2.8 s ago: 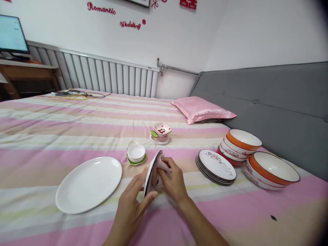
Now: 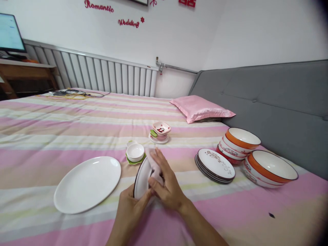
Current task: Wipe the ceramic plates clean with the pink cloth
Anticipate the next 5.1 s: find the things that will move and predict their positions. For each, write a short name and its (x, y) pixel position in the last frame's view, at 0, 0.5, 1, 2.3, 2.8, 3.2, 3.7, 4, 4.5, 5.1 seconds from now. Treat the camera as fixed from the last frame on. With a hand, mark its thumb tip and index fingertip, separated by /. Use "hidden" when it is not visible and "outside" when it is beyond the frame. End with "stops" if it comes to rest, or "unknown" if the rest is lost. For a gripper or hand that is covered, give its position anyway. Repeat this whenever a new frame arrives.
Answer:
white floral plate with dark rim: (143, 178) (147, 171) (154, 182) (149, 178) (147, 175) (148, 176) (146, 172) (154, 183) (156, 178) (147, 175)
pink cloth: (155, 169) (135, 178) (163, 171) (167, 202) (172, 200) (167, 164) (139, 172) (154, 164) (163, 184) (157, 195)
left hand: (153, 189)/(151, 191) (150, 196)/(151, 197) (160, 197)/(161, 196) (161, 203)/(155, 176) (158, 195)/(156, 176) (156, 194)/(154, 178) (155, 196)/(157, 185) (160, 203)/(166, 189) (161, 202)/(168, 193) (157, 195)/(157, 181)
right hand: (150, 180)/(152, 154) (135, 203)/(128, 182) (163, 164)/(160, 149) (164, 176)/(160, 184) (166, 180)/(163, 186) (174, 159)/(168, 147) (143, 187)/(134, 169) (155, 172)/(150, 155) (163, 161)/(163, 153) (153, 172)/(155, 161)

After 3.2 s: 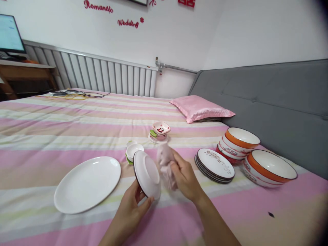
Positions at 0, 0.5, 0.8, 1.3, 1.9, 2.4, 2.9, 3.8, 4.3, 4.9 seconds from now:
white floral plate with dark rim: (147, 176) (145, 172) (154, 183) (156, 178) (146, 175) (148, 175) (158, 177) (178, 185) (164, 177) (153, 182)
pink cloth: (167, 164) (138, 172) (153, 164) (162, 183) (157, 195) (154, 180) (164, 178) (179, 152) (176, 154) (175, 169)
left hand: (156, 193)/(154, 177) (155, 195)/(156, 184) (159, 202)/(165, 188) (161, 202)/(167, 193) (156, 195)/(157, 180) (157, 197)/(161, 183) (163, 203)/(170, 192) (171, 215)/(175, 191) (154, 183)/(150, 177) (150, 190)/(147, 185)
right hand: (173, 159)/(167, 147) (142, 187)/(134, 169) (154, 172)/(150, 155) (163, 161)/(163, 153) (153, 172)/(155, 161) (153, 169)/(154, 156) (163, 160)/(161, 154) (181, 151)/(174, 155) (175, 156)/(171, 157) (177, 154)/(173, 150)

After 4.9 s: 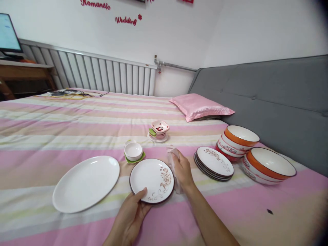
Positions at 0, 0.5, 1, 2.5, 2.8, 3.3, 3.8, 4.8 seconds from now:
pink cloth: (174, 167) (168, 154) (172, 175) (161, 173) (154, 179) (154, 174) (162, 178) (148, 175)
left hand: (149, 189)/(146, 184) (152, 190)/(151, 186) (150, 182)/(151, 181) (144, 179)/(152, 180) (144, 179)/(151, 180) (144, 179)/(151, 180) (144, 179)/(152, 181) (141, 179)/(151, 180)
right hand: (175, 153)/(172, 148) (171, 160)/(168, 148) (150, 178)/(147, 166) (170, 160)/(166, 157) (155, 182)/(153, 184) (158, 179)/(149, 174) (168, 183)/(161, 180) (153, 182)/(141, 173)

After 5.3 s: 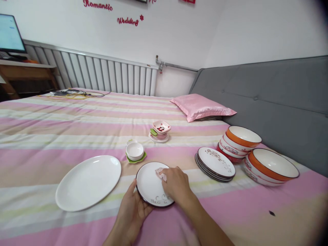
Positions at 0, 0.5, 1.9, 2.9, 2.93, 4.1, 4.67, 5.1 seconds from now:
pink cloth: (161, 174) (159, 195) (164, 180) (146, 176) (147, 175) (154, 197) (145, 178) (160, 171)
right hand: (166, 179)/(160, 175) (166, 204)/(157, 198) (169, 186)/(165, 186) (152, 183)/(140, 173) (153, 182)/(142, 171) (157, 217)/(146, 196) (154, 184)/(139, 173) (166, 180)/(158, 169)

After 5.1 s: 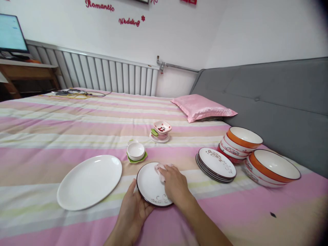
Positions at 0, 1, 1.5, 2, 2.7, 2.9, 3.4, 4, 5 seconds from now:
white floral plate with dark rim: (157, 184) (157, 184) (158, 184) (157, 185) (157, 184) (159, 184) (157, 184) (158, 182) (142, 163)
pink cloth: (160, 172) (148, 193) (151, 174) (163, 175) (149, 193) (145, 185) (159, 171) (166, 174) (155, 185)
left hand: (143, 179)/(153, 180) (142, 179)/(153, 180) (141, 179)/(152, 179) (142, 179)/(154, 180) (141, 179)/(153, 181) (141, 178)/(153, 180) (147, 178)/(152, 179) (156, 191)/(155, 181) (145, 183)/(140, 173)
right hand: (167, 180)/(159, 169) (154, 198)/(142, 193) (157, 181)/(146, 169) (167, 178)/(163, 179) (157, 203)/(144, 200) (151, 191)/(134, 180) (166, 180)/(156, 166) (169, 176)/(168, 178) (159, 192)/(147, 193)

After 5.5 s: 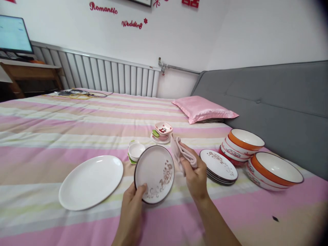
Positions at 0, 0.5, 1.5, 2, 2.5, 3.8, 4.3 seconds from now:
white floral plate with dark rim: (154, 174) (162, 179) (168, 187) (171, 180) (158, 179) (160, 191) (168, 178)
pink cloth: (183, 153) (152, 183) (178, 165) (183, 169) (171, 172) (161, 183) (180, 163)
left hand: (149, 183)/(150, 179) (153, 194)/(153, 201) (162, 193)/(166, 180) (158, 191)/(156, 203) (147, 182)/(147, 178) (153, 189)/(159, 177) (156, 191)/(157, 199)
right hand: (183, 157)/(180, 143) (140, 214)/(140, 177) (180, 155)/(176, 164) (190, 152)/(187, 164) (172, 157)/(171, 160) (166, 179)/(156, 175) (181, 167)/(175, 160)

